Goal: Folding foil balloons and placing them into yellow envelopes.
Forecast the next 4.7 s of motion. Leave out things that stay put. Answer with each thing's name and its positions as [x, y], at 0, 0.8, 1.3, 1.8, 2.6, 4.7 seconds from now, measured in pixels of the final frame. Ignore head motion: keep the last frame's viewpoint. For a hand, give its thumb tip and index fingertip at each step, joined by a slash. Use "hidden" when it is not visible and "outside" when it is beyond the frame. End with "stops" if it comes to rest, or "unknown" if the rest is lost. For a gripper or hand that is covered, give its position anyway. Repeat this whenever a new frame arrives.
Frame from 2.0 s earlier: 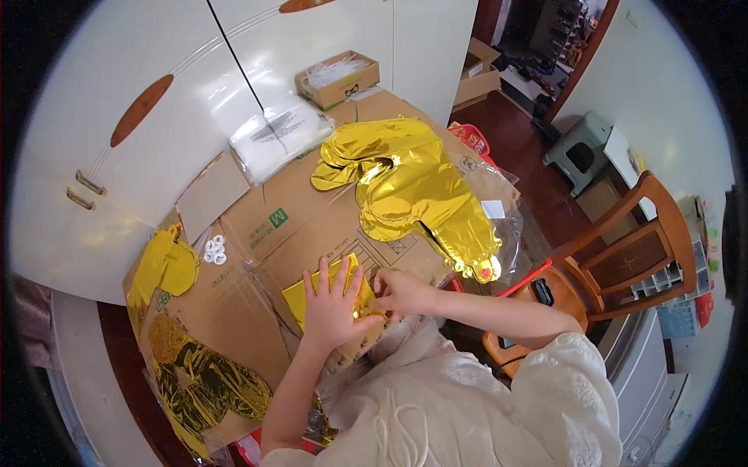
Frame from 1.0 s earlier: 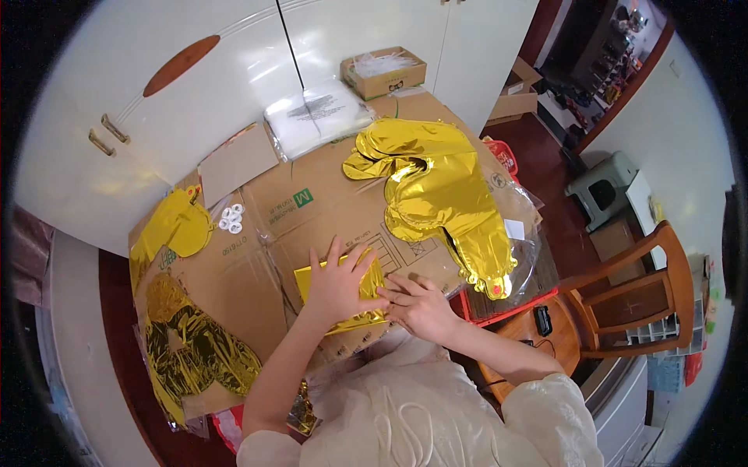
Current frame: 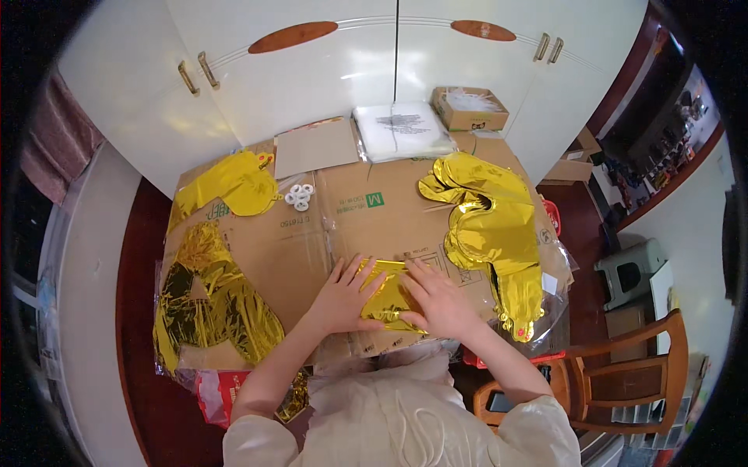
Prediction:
folded gold foil balloon: [387, 295] [388, 294] [370, 338] [361, 341] [275, 303] [346, 296]
grey cardboard backing card: [316, 147] [316, 147] [316, 147] [316, 147] [314, 151] [343, 289]
left hand: [381, 325]/[383, 272] [345, 313]/[331, 284] [380, 363]/[388, 354] [361, 365]/[366, 361] [290, 323]/[282, 309] [367, 354]/[381, 348]
right hand: [405, 318]/[407, 280] [397, 333]/[398, 277] [389, 371]/[382, 322] [336, 181]/[331, 157] [344, 172]/[344, 165] [362, 262]/[355, 247]

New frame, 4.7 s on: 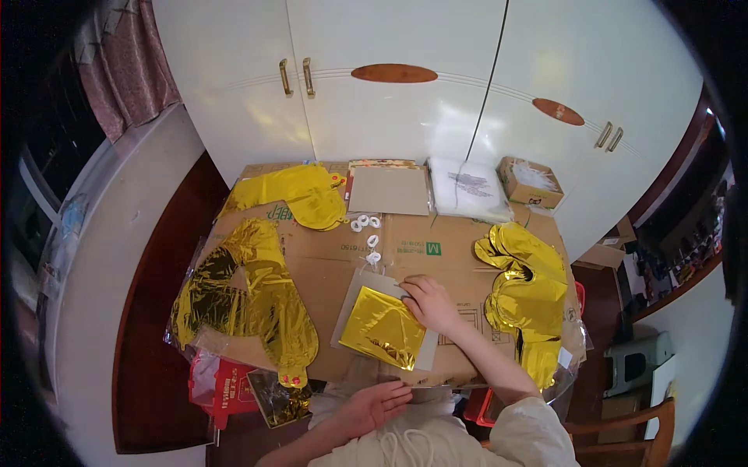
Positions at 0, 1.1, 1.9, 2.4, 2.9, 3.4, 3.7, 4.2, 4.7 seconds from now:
folded gold foil balloon: [383, 328] [382, 369] [364, 356] [325, 359] [355, 355] [379, 360] [377, 361] [375, 352] [378, 345]
grey cardboard backing card: [386, 321] [382, 366] [367, 349] [325, 351] [354, 349] [375, 355] [371, 357] [371, 349] [376, 341]
clear plastic bag with printed warning: [469, 189] [469, 189] [465, 188] [424, 273] [425, 283] [408, 284] [407, 285] [394, 303] [386, 316]
small white ribbon roll: [373, 258] [362, 257] [352, 245] stops
left hand: [389, 385]/[401, 383] [387, 399]/[394, 398] [363, 385]/[368, 379] [335, 385]/[338, 376] [363, 383]/[369, 375] [381, 389]/[391, 387] [380, 388]/[388, 383] [384, 378]/[391, 374] [385, 378]/[393, 374]
right hand: [406, 302]/[404, 287] [367, 262]/[362, 255] [466, 217]/[464, 211] [411, 316]/[417, 298] [417, 312]/[415, 309] [395, 313]/[396, 308] [389, 312]/[392, 309] [384, 333]/[384, 329] [382, 344]/[381, 336]

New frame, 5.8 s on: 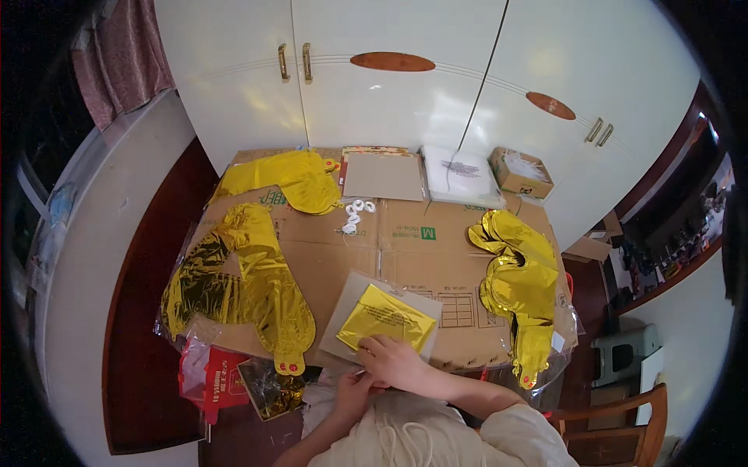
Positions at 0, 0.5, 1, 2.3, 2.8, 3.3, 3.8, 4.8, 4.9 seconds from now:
folded gold foil balloon: [386, 325] [394, 328] [397, 321] [390, 317] [391, 315] [391, 318] [403, 313] [411, 315] [416, 314]
grey cardboard backing card: [382, 322] [390, 325] [394, 321] [390, 313] [390, 312] [391, 313] [401, 310] [409, 312] [414, 312]
clear plastic bag with printed warning: [381, 326] [388, 330] [391, 329] [387, 319] [388, 319] [390, 318] [400, 317] [408, 318] [414, 318]
left hand: [375, 369]/[382, 371] [381, 378]/[389, 378] [384, 395]/[385, 388] [400, 386]/[390, 352] [383, 389]/[375, 358] [374, 340]/[371, 306] [374, 352]/[378, 325] [379, 348]/[379, 340] [386, 349]/[386, 341]
right hand: [370, 365]/[368, 355] [380, 370]/[370, 354] [395, 369]/[391, 356] [393, 364]/[394, 354] [401, 344]/[402, 326] [387, 343]/[390, 304] [431, 361]/[429, 346] [419, 364]/[428, 341] [425, 364]/[433, 341]

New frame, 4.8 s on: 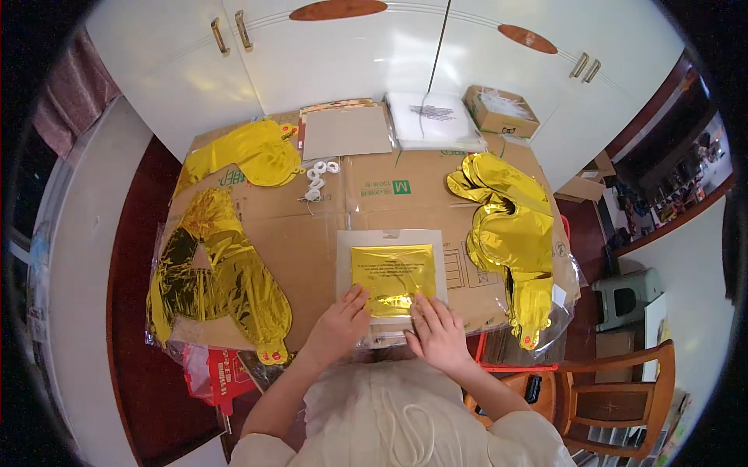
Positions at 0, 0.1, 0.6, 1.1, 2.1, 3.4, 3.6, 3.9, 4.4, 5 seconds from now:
folded gold foil balloon: [393, 280] [399, 279] [405, 281] [405, 280] [405, 275] [413, 257] stops
grey cardboard backing card: [390, 278] [396, 277] [401, 276] [401, 275] [401, 270] [408, 254] stops
clear plastic bag with printed warning: [390, 285] [396, 284] [401, 283] [402, 282] [400, 278] [403, 264] stops
small white ribbon roll: [312, 195] [312, 195] [312, 195] [312, 195] [343, 291] [381, 299] [379, 299] [395, 292] stops
left hand: [363, 320]/[362, 313] [370, 321]/[369, 313] [380, 325]/[380, 312] [372, 321]/[373, 310] [340, 297]/[337, 291] [379, 300]/[383, 295] [380, 302]/[384, 301] [389, 294]/[396, 296] [397, 290]/[402, 288] [404, 283]/[402, 289]
right hand: [409, 333]/[416, 308] [415, 332]/[421, 307] [428, 327]/[428, 308] [439, 323]/[429, 308] [413, 314]/[410, 303] [407, 297]/[408, 289] [411, 294]/[411, 290] [413, 294]/[415, 288] [413, 295]/[409, 277] [418, 299]/[412, 278]

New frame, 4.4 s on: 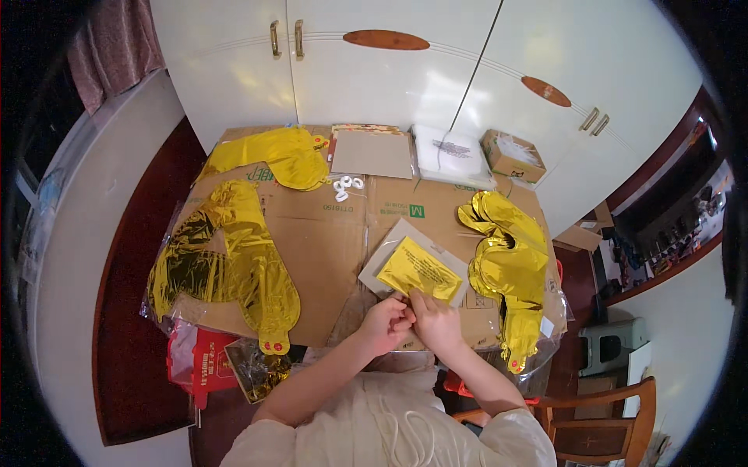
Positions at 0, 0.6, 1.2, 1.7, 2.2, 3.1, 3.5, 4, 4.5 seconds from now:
folded gold foil balloon: [420, 272] [418, 276] [420, 274] [420, 276] [418, 278] [415, 279] [415, 279] [411, 283] [411, 286]
grey cardboard backing card: [415, 267] [415, 272] [414, 271] [414, 272] [414, 273] [410, 274] [410, 275] [406, 277] [407, 282]
left hand: [402, 302]/[407, 301] [409, 297]/[407, 301] [404, 312]/[409, 304] [409, 295]/[415, 305] [404, 309]/[413, 303] [404, 319]/[411, 305] [400, 318]/[410, 304] [396, 312]/[399, 320] [387, 347]/[400, 334]
right hand: [415, 309]/[415, 292] [420, 312]/[418, 292] [425, 309]/[422, 287] [423, 311]/[421, 289] [423, 312]/[421, 292] [419, 316]/[416, 294] [420, 315]/[416, 295] [417, 320]/[412, 299] [409, 325]/[408, 308]

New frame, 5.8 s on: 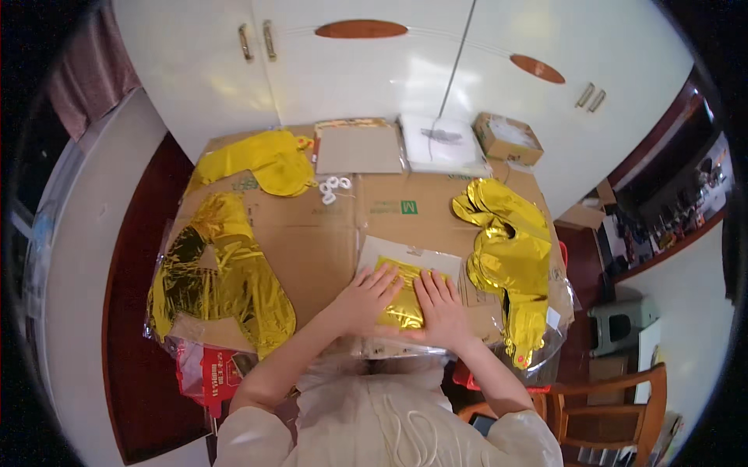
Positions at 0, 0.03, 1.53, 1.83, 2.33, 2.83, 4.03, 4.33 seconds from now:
left hand: [395, 317]/[397, 277] [390, 304]/[390, 269] [336, 360]/[329, 361] [339, 350]/[333, 349] [347, 336]/[342, 338] [352, 320]/[350, 315] [354, 329]/[367, 317] [356, 330]/[366, 317]
right hand: [401, 332]/[419, 279] [401, 332]/[420, 279] [378, 326]/[375, 304] [379, 322]/[376, 303] [381, 319]/[375, 303] [383, 332]/[372, 320] [376, 337]/[375, 316] [377, 338]/[375, 316]

